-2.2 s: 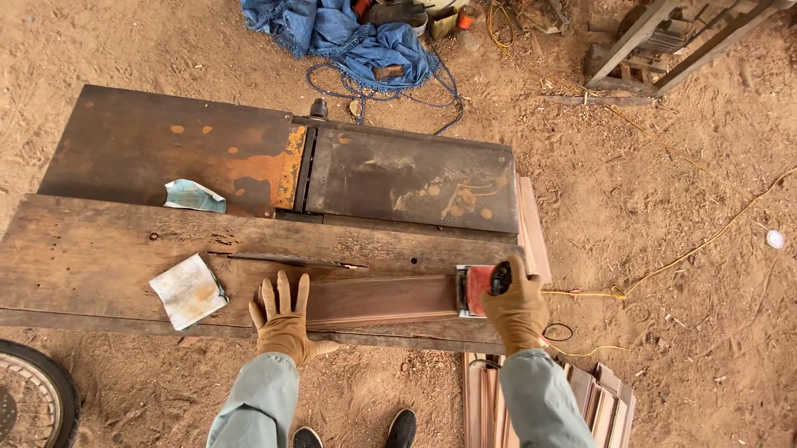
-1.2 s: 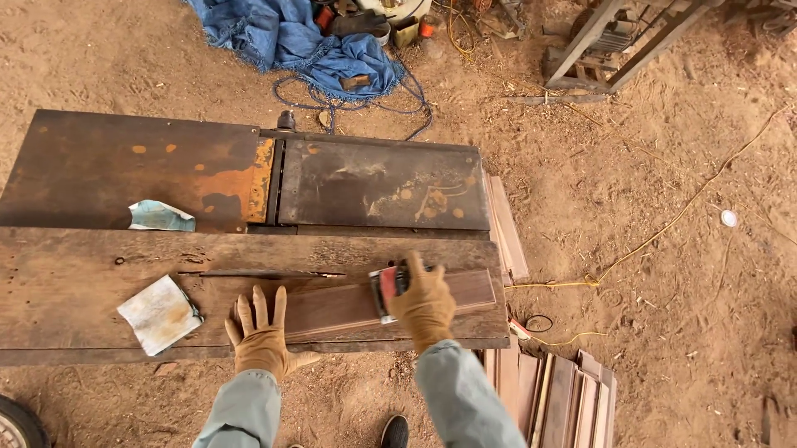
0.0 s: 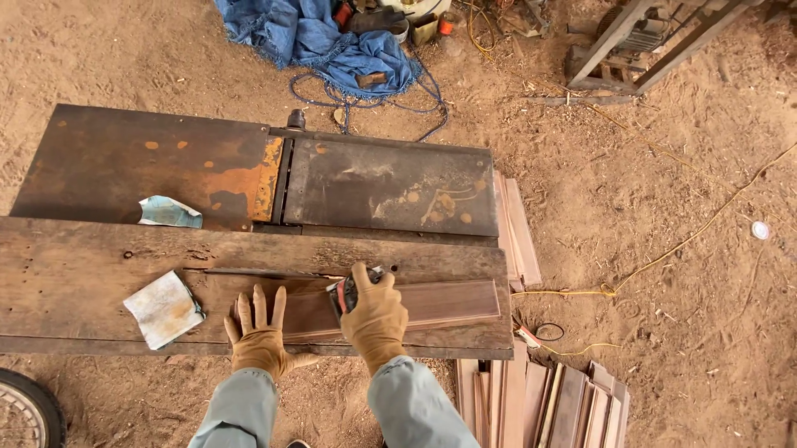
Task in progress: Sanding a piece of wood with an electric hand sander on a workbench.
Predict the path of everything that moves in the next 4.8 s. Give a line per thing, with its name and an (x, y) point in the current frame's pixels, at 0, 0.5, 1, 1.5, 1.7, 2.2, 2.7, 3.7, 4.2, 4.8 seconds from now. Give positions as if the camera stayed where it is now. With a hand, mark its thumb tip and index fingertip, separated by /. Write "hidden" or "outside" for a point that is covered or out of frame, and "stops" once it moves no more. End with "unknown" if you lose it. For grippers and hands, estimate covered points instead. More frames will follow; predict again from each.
red and black electric hand sander: (354, 294) (454, 296) (481, 293) (363, 298) (341, 299) (265, 302) (397, 294) (372, 294) (290, 292) (453, 284)
reddish-brown wooden plank: (386, 306) (387, 309) (390, 307) (373, 308) (371, 310) (361, 310) (365, 308) stops
left hand: (319, 365)/(280, 288) (319, 362)/(281, 287) (323, 356)/(283, 283) (306, 365)/(272, 289) (277, 349)/(247, 286) (253, 345)/(247, 288) (252, 344)/(247, 287) (254, 346)/(245, 289) (239, 327)/(243, 296) (251, 342)/(241, 292)
right hand: (344, 298)/(353, 271) (455, 292)/(466, 267) (482, 293)/(502, 266) (365, 306)/(382, 265) (339, 306)/(356, 267) (257, 296)/(283, 276) (401, 294)/(414, 268) (377, 298)/(390, 264) (280, 280)/(304, 266) (457, 284)/(473, 257)

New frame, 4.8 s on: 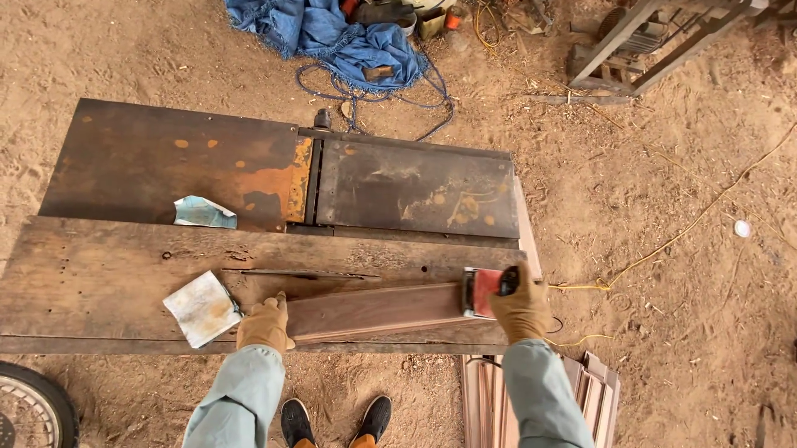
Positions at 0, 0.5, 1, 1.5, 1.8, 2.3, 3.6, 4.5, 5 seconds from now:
red and black electric hand sander: (491, 290) (489, 295) (394, 304) (354, 312) (421, 304) (528, 294) (338, 311) (469, 295) (509, 296)
left hand: (293, 347)/(277, 297) (296, 349)/(277, 298) (293, 339)/(285, 288) (277, 330)/(282, 292) (291, 340)/(282, 288) (299, 352)/(281, 296) (291, 348)/(282, 293) (299, 353)/(283, 296) (301, 353)/(283, 297)
right hand: (495, 290)/(511, 265) (490, 295)/(513, 269) (396, 308)/(409, 274) (343, 310)/(363, 285) (422, 302)/(436, 280) (532, 288)/(551, 272) (329, 310)/(346, 282) (476, 296)/(486, 271) (511, 300)/(532, 271)

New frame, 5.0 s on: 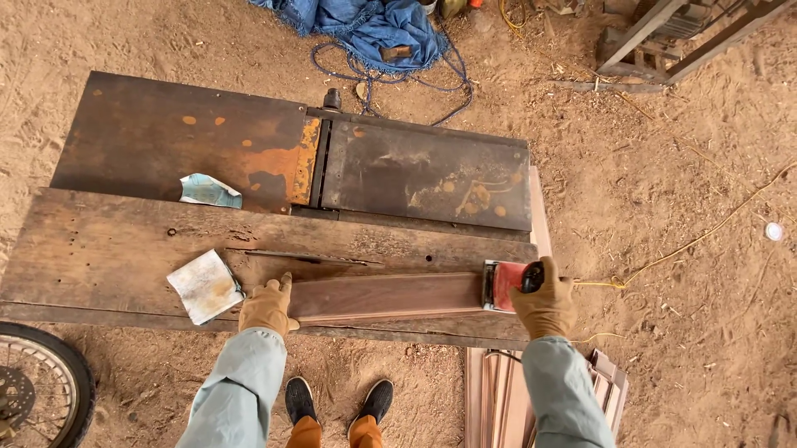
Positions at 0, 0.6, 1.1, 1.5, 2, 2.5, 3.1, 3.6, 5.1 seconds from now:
red and black electric hand sander: (512, 284) (397, 289) (347, 290) (458, 280) (578, 295) (604, 428) (600, 422) (609, 381) (425, 297)
reddish-brown wooden plank: (403, 295) (410, 295) (408, 292) (410, 295) (414, 299) (444, 296) (458, 287) (429, 321) (412, 304)
left hand: (300, 329)/(285, 274) (292, 329)/(287, 270) (298, 323)/(288, 269) (302, 328)/(287, 272) (297, 314)/(289, 293) (406, 309)/(403, 269) (422, 302)/(412, 276) (446, 326)/(441, 326) (309, 333)/(306, 285)
right hand: (515, 288)/(538, 259) (402, 291)/(415, 262) (338, 280)/(358, 265) (463, 276)/(477, 254) (582, 290)/(603, 274) (608, 442)/(647, 425) (592, 439)/(629, 415) (564, 404)/(570, 389) (427, 298)/(446, 265)

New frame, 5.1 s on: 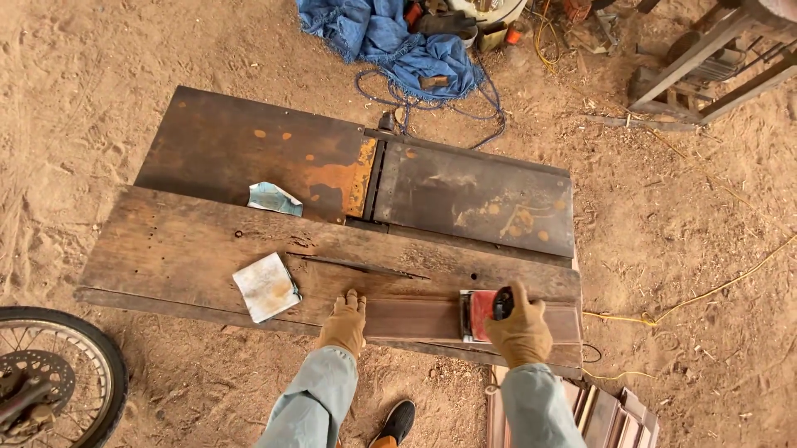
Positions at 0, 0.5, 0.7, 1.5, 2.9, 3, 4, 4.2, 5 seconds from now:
red and black electric hand sander: (487, 312) (408, 304) (442, 304) (561, 312) (544, 309) (548, 309) (515, 312) (553, 314) (480, 315)
left hand: (362, 342)/(361, 295) (361, 323)/(360, 287) (356, 311)/(357, 286) (359, 331)/(353, 291) (364, 339)/(357, 284) (364, 339)/(358, 285) (365, 337)/(358, 285) (363, 338)/(356, 288) (361, 327)/(361, 286)
right hand: (489, 314)/(508, 283) (405, 301)/(423, 276) (441, 296)/(455, 278) (564, 310)/(591, 287) (548, 307)/(570, 284) (548, 309)/(574, 284) (521, 314)/(534, 289) (558, 317)/(578, 291) (484, 312)/(499, 290)

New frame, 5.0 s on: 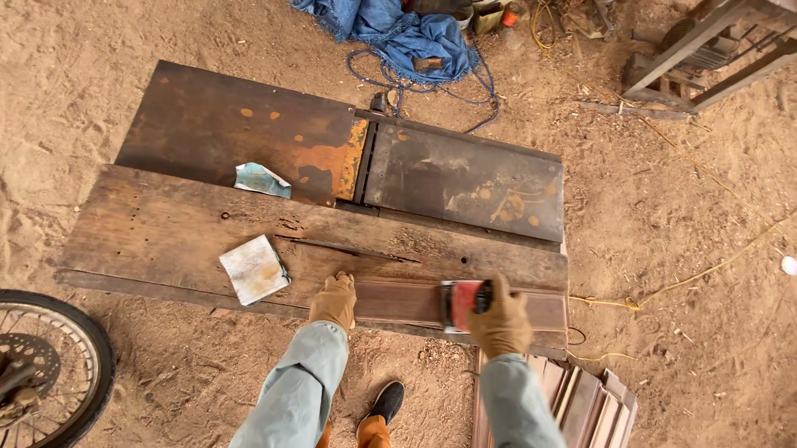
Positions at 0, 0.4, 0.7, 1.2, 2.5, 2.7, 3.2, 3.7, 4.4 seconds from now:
red and black electric hand sander: (467, 304) (411, 296) (480, 296) (563, 305) (383, 297) (367, 296) (349, 296) (371, 297) (513, 295)
reddish-brown wooden plank: (451, 305) (450, 300) (447, 300) (451, 304) (445, 310) (447, 311) (442, 306) (439, 307) (426, 300)
left hand: (349, 315)/(348, 274) (343, 305)/(347, 271) (344, 316)/(346, 274) (353, 324)/(345, 273) (335, 323)/(325, 305) (326, 313)/(325, 305) (321, 316)/(321, 313) (341, 309)/(323, 301) (329, 307)/(312, 298)
right hand: (471, 302)/(487, 279) (408, 288)/(426, 272) (488, 290)/(502, 272) (567, 299)/(591, 283) (385, 303)/(406, 263) (369, 300)/(388, 261) (352, 300)/(370, 264) (375, 299)/(392, 264) (516, 295)/(539, 271)

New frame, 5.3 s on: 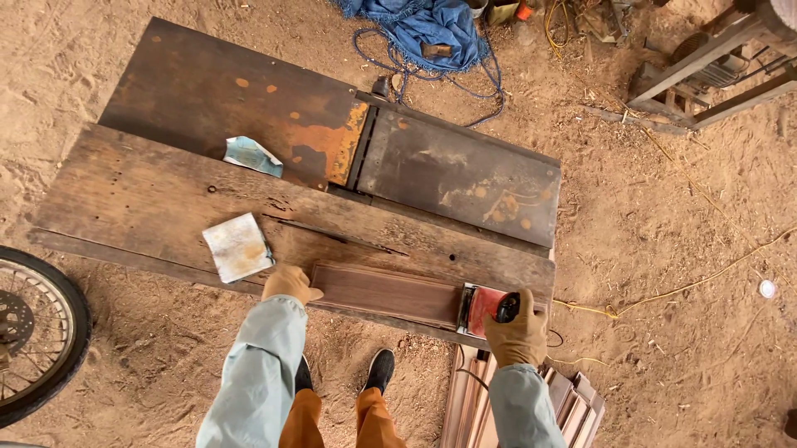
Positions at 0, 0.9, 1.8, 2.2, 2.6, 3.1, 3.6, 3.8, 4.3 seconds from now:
red and black electric hand sander: (488, 311) (417, 294) (409, 295) (504, 303) (529, 302) (433, 303) (356, 299) (332, 297) (298, 300)
reddish-brown wooden plank: (422, 297) (428, 296) (412, 303) (407, 303) (416, 299) (434, 309) (431, 316) (428, 320) (424, 320)
left hand: (322, 296)/(304, 287) (323, 292)/(308, 285) (308, 304)/(292, 303) (308, 305)/(290, 300) (312, 296)/(295, 290) (313, 301)/(307, 295) (307, 312)/(299, 314) stops
right hand: (486, 313)/(517, 289) (424, 299)/(444, 270) (404, 286)/(424, 274) (510, 302)/(524, 281) (530, 303)/(557, 279) (435, 306)/(454, 270) (356, 304)/(375, 266) (333, 300)/(353, 261) (298, 300)/(320, 267)

